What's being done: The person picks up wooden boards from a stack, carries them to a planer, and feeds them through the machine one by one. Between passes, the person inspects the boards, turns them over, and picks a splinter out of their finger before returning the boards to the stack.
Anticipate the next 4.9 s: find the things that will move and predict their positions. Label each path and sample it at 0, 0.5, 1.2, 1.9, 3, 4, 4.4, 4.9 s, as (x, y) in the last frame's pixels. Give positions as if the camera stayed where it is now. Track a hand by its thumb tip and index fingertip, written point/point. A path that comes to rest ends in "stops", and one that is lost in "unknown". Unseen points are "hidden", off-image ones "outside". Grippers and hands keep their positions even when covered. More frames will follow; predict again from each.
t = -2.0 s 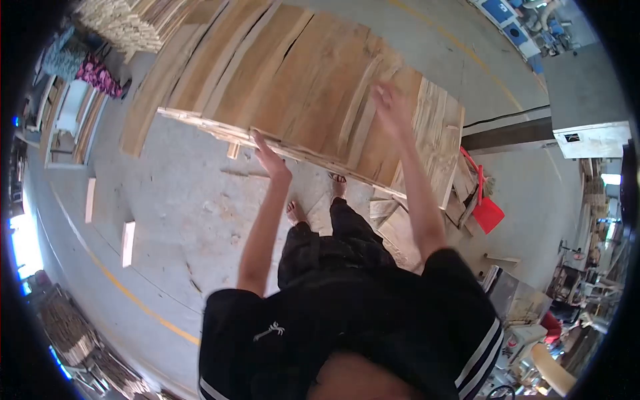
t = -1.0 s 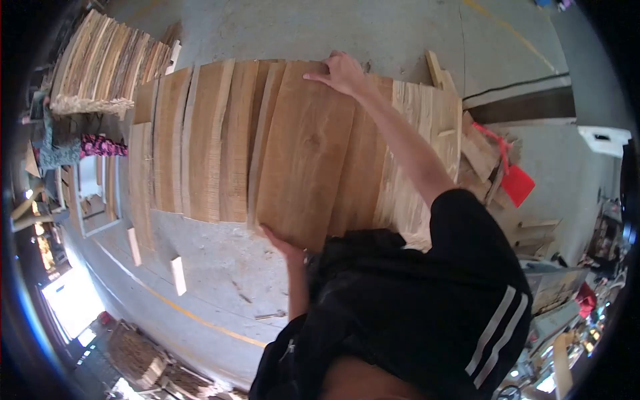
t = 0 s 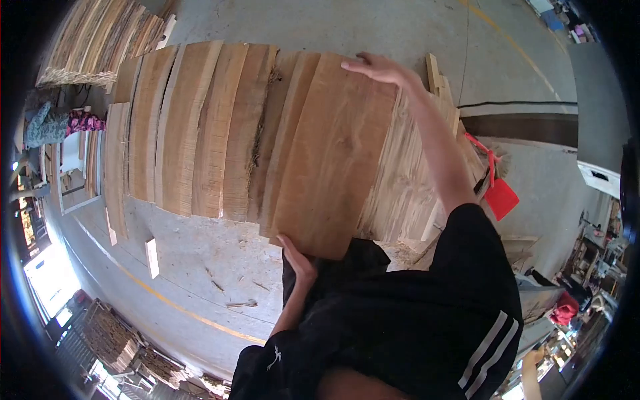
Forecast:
wide brown wooden board: (333, 155) (340, 162) (333, 230) (371, 311) (414, 374) (437, 376) (453, 351) (463, 321)
tapered board with pale edges: (288, 140) (293, 151) (304, 205) (390, 298) hidden hidden (431, 380) (431, 380)
left hand: (277, 237)/(290, 227) (288, 243)/(301, 229) (255, 270)/(265, 253) (296, 283)/(312, 270) (439, 381)/(449, 372) (450, 375)/(451, 374) (464, 344)/(458, 347) (445, 318)/(441, 323)
right hand: (340, 67)/(359, 69) (341, 73)/(365, 69) (381, 186)/(399, 172) (427, 339)/(433, 316) (382, 393)/(382, 384) (422, 388)/(418, 389) (441, 382)/(443, 374) (443, 336)/(457, 340)

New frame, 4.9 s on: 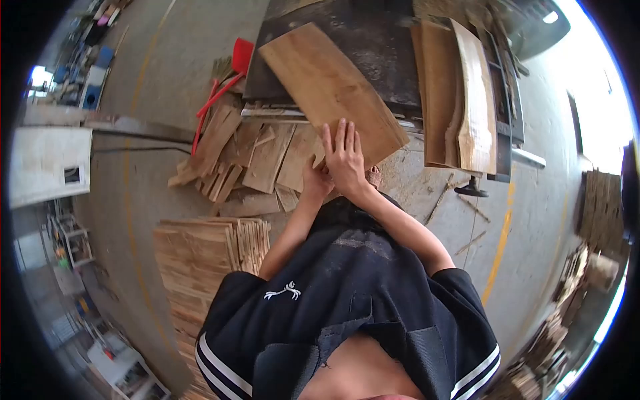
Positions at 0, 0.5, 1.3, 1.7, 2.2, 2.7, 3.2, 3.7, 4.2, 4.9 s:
wide brown wooden board: (330, 95) (316, 89) (186, 121) (229, 129) (233, 123) stops
tapered board with pale edges: (475, 98) (475, 98) (477, 101) (481, 88) (508, 110) (439, 120) (372, 86) (374, 49) (371, 19) (380, 10)
left hand: (312, 151)/(328, 148) (309, 156)/(323, 154) (178, 136)/(174, 142) (207, 123)/(207, 122) (292, 158)/(298, 159) (395, 229)/(382, 147) (362, 172)/(338, 117) (367, 119)/(348, 71) (365, 78)/(348, 36) (369, 55)/(353, 22)
right hand: (331, 153)/(327, 125) (334, 162)/(328, 122) (445, 136)/(476, 126) (477, 135)/(488, 122) (521, 132)/(528, 148) (476, 161)/(465, 166) (394, 124)/(403, 128) (388, 82)/(403, 74) (385, 45)/(400, 39) (384, 34)/(400, 22)

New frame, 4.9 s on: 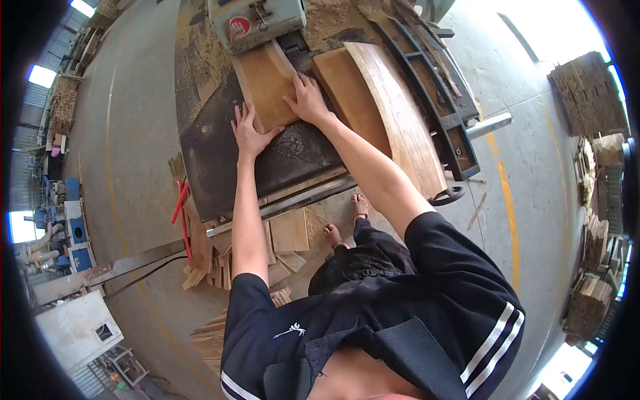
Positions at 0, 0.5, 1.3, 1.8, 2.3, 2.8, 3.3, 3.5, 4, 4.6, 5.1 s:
tapered board with pale edges: (266, 80) (264, 78) (269, 70) (253, 72) (253, 72) hidden hidden hidden hidden hidden hidden
pale board with rough knotted edge: (398, 118) (398, 118) (398, 118) (422, 103) (385, 131) (431, 118) (312, 179) (288, 172) (277, 139) (268, 102) (260, 69)
left hand: (283, 128)/(251, 101) (258, 102)/(247, 104) (247, 93)/(237, 94) (273, 135)/(265, 129) (297, 199)/(305, 188) (327, 220)/(331, 213) (349, 258)/(292, 207) (322, 240)/(271, 203) (304, 201)/(267, 166) (294, 161)/(260, 127) (282, 125)/(252, 95)
right hand: (285, 97)/(295, 74) (291, 92)/(297, 79) (310, 96)/(320, 69) (442, 103)/(439, 98) (376, 230)/(388, 174) (455, 152)/(453, 155) (363, 208)/(354, 202) (328, 212)/(320, 207) (303, 170)/(310, 147) (291, 119)/(299, 109) (280, 86)/(284, 79)

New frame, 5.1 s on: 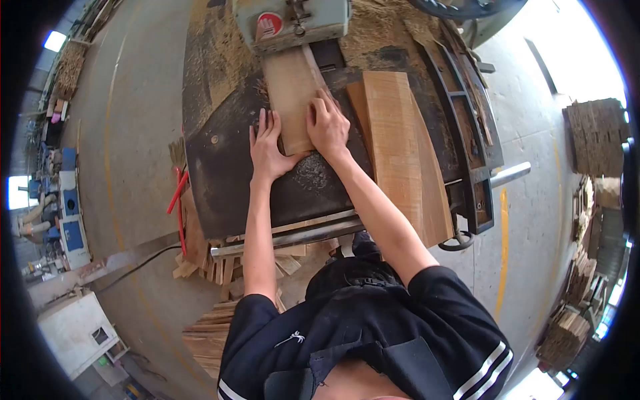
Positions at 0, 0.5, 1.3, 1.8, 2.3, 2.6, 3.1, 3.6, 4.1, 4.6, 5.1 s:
pale board with rough knotted edge: (295, 95) (303, 119) (303, 119) hidden hidden hidden hidden hidden hidden hidden hidden
narrow wooden board: (394, 150) (394, 150) (318, 183) (313, 167) (305, 130) (299, 107) (292, 84) (297, 92) (297, 92) hidden hidden
left hand: (307, 153)/(276, 113) (294, 185)/(257, 167) (358, 282)/(318, 237) (336, 254)/(306, 211) (333, 208)/(298, 163) (325, 179)/(291, 134) (316, 140)/(287, 97) (335, 214)/(334, 189) (378, 327)/(370, 317) (390, 349)/(389, 355) (393, 246)/(388, 238)
right hand: (310, 108)/(316, 101) (363, 198)/(400, 162) (337, 217)/(329, 207) (335, 220)/(345, 195) (328, 168)/(328, 148) (319, 136)/(320, 123) (310, 99)/(310, 88) (364, 269)/(366, 195) (379, 361)/(400, 300) (398, 371)/(405, 322) (473, 262)/(477, 241)

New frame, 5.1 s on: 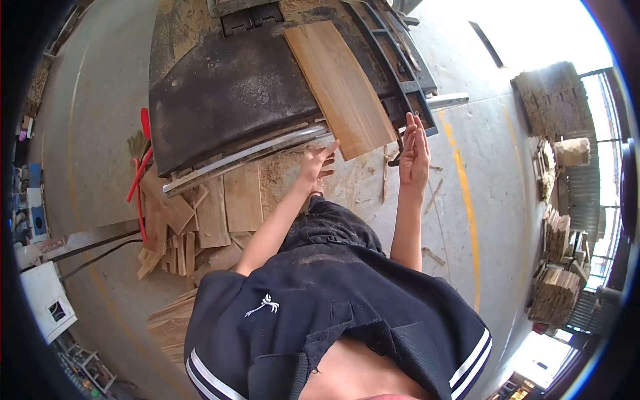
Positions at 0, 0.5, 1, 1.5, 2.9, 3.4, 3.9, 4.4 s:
broad board with streaked grain: (339, 90) (337, 91) (336, 99) (337, 100) (366, 103) stops
left hand: (336, 146)/(333, 149) (344, 127)/(347, 127) (328, 132)/(331, 134) (330, 133)/(331, 135) (414, 163)/(411, 136) (416, 161)/(418, 142) (410, 153)/(411, 133) (411, 150)/(412, 130)
right hand: (417, 134)/(415, 117) (449, 167)/(441, 114) (436, 157)/(430, 108) (438, 152)/(426, 103) (430, 167)/(431, 100) (417, 158)/(426, 100) (415, 150)/(421, 91) (417, 146)/(419, 90)

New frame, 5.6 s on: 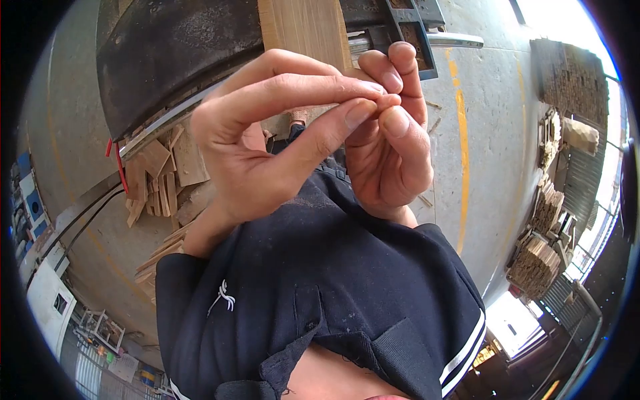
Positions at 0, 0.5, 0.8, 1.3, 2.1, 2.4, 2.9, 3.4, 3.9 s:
broad board with streaked grain: (303, 30) (303, 30) (303, 30) (303, 30) (299, 19) (296, 16) (229, 12) (193, 73) (188, 64)
left hand: (351, 112)/(364, 90) (333, 102)/(355, 86) (321, 99)/(338, 88) (317, 103)/(339, 91) (315, 115)/(272, 44) (313, 111)/(269, 46) (251, 131)/(218, 72) (191, 122)/(194, 115) (236, 148)/(172, 102)
right hand: (388, 116)/(391, 40) (361, 116)/(400, 70) (344, 118)/(389, 68) (337, 123)/(393, 74) (377, 64)/(384, 52) (328, 67)/(350, 59) (253, 98)/(265, 53) (264, 114)/(298, 53) (258, 101)/(274, 62)

